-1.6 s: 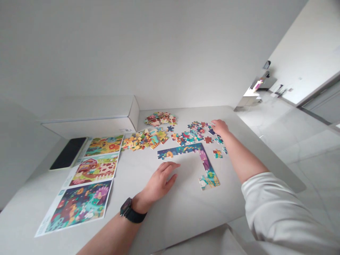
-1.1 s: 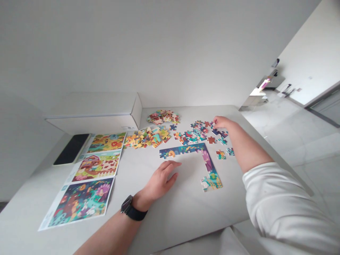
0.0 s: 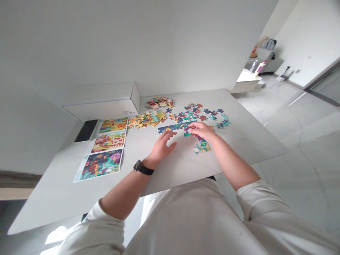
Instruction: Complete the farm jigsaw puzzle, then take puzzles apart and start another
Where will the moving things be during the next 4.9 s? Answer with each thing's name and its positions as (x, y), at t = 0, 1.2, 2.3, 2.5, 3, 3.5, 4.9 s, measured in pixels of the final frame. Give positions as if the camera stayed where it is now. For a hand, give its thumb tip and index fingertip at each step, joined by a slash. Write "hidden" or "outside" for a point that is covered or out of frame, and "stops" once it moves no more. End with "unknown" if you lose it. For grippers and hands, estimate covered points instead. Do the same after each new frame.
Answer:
purple and teal edge puzzle piece: (188, 132) (190, 151) stops
left hand: (176, 143)/(177, 134) (188, 155)/(192, 150) (184, 148)/(186, 145) (183, 148)/(185, 145) (181, 147)/(184, 142) (174, 142)/(178, 138) (175, 123)/(176, 117)
right hand: (187, 132)/(187, 128) (192, 126)/(191, 125) (190, 139)/(190, 139) (191, 151)/(190, 149) (191, 150)/(190, 150) (195, 133)/(193, 132) (200, 117)/(194, 117)

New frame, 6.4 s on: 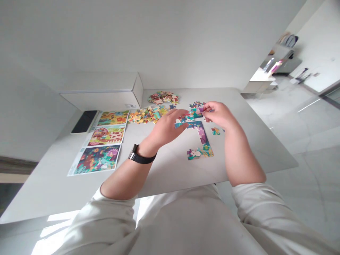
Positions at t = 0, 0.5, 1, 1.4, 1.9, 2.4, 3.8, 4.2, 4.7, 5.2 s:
green and purple edge puzzle piece: (201, 110) (185, 140) (183, 144) (183, 156) stops
orange, teal and brown edge puzzle piece: (216, 131) (216, 131) (216, 131) (216, 131) (216, 131) (216, 131) (216, 131) (216, 131) (217, 130) (209, 124)
left hand: (185, 124)/(188, 114) (183, 148)/(184, 137) (181, 150)/(185, 144) (181, 160)/(187, 155) (182, 162)/(186, 157) (180, 159)/(185, 155) (168, 140)/(169, 131) (168, 137)/(167, 129) (171, 137)/(170, 130) (173, 138)/(173, 131)
right hand: (199, 115)/(201, 113) (188, 141)/(189, 139) (190, 138)/(189, 137) (193, 133)/(194, 133) (193, 133)/(193, 133) (189, 144)/(189, 141) (199, 141)/(196, 140) (222, 129)/(218, 125) (218, 133)/(216, 126) (210, 121)/(210, 112)

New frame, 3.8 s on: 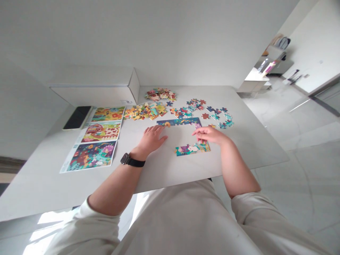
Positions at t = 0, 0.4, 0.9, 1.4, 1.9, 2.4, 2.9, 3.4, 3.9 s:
orange, teal and brown edge puzzle piece: (212, 127) (212, 127) (214, 126) (206, 119) (176, 134) (176, 133) (177, 134) (176, 134) (173, 147)
left hand: (165, 136)/(166, 128) (165, 134)/(164, 125) (168, 134)/(168, 126) (170, 134)/(170, 127) (177, 137)/(174, 130) (176, 137)/(173, 130) (175, 135)/(173, 130) (175, 142)/(175, 133) (171, 151)/(176, 146)
right hand: (196, 136)/(193, 136) (218, 126)/(215, 122) (215, 130)/(212, 123) (206, 117)/(207, 108) (177, 130)/(178, 126) (178, 130)/(179, 130) (178, 130)/(180, 131) (178, 131)/(180, 131) (179, 128)/(180, 130)

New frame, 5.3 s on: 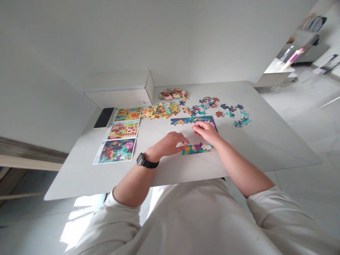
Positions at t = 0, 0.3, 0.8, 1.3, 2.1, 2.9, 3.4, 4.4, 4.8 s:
left hand: (183, 146)/(188, 145) (178, 134)/(181, 130) (182, 135)/(185, 132) (182, 136)/(186, 132) (179, 132)/(182, 129) stops
right hand: (193, 128)/(193, 129) (192, 129)/(192, 129) (190, 130)/(190, 131) (190, 133)/(189, 133) (201, 119)/(199, 118) (212, 106)/(210, 99) (221, 109)/(216, 105) unknown

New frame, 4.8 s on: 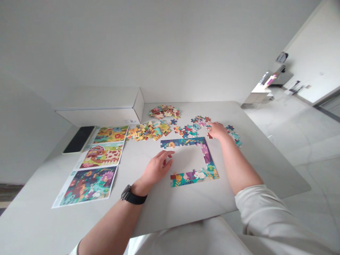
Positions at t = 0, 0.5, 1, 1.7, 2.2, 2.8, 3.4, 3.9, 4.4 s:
left hand: (170, 161)/(174, 154) (170, 161)/(174, 155) (169, 159)/(173, 154) (178, 136)/(180, 129) (175, 137)/(184, 136) (176, 137)/(185, 135) (169, 129)/(177, 125) (169, 131)/(178, 130) (171, 137)/(183, 137)
right hand: (210, 130)/(207, 125) (197, 133)/(194, 129) (204, 130)/(203, 128) (200, 133)/(193, 134) (205, 130)/(197, 127) (203, 132)/(195, 130) (203, 130)/(196, 129) (202, 131)/(195, 133) (203, 130)/(197, 131)

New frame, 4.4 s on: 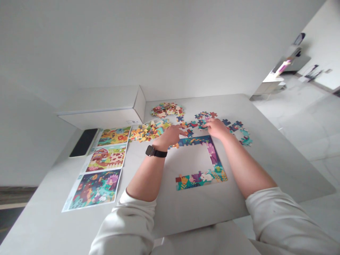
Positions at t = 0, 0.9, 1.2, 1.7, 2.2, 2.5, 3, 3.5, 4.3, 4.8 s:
left hand: (175, 136)/(187, 136) (175, 131)/(180, 129) (179, 132)/(186, 130) (180, 133)/(188, 133) (180, 132)/(187, 130) (180, 132)/(187, 131) (180, 132)/(187, 131) (180, 132)/(187, 130) stops
right hand: (209, 127)/(202, 128) (209, 128)/(202, 128) (207, 127)/(199, 128) (208, 128)/(199, 129) (230, 121)/(226, 116) (219, 127)/(212, 123) (222, 127)/(216, 123) (228, 128)/(225, 126) (242, 125)/(242, 120) (240, 126)/(241, 123)

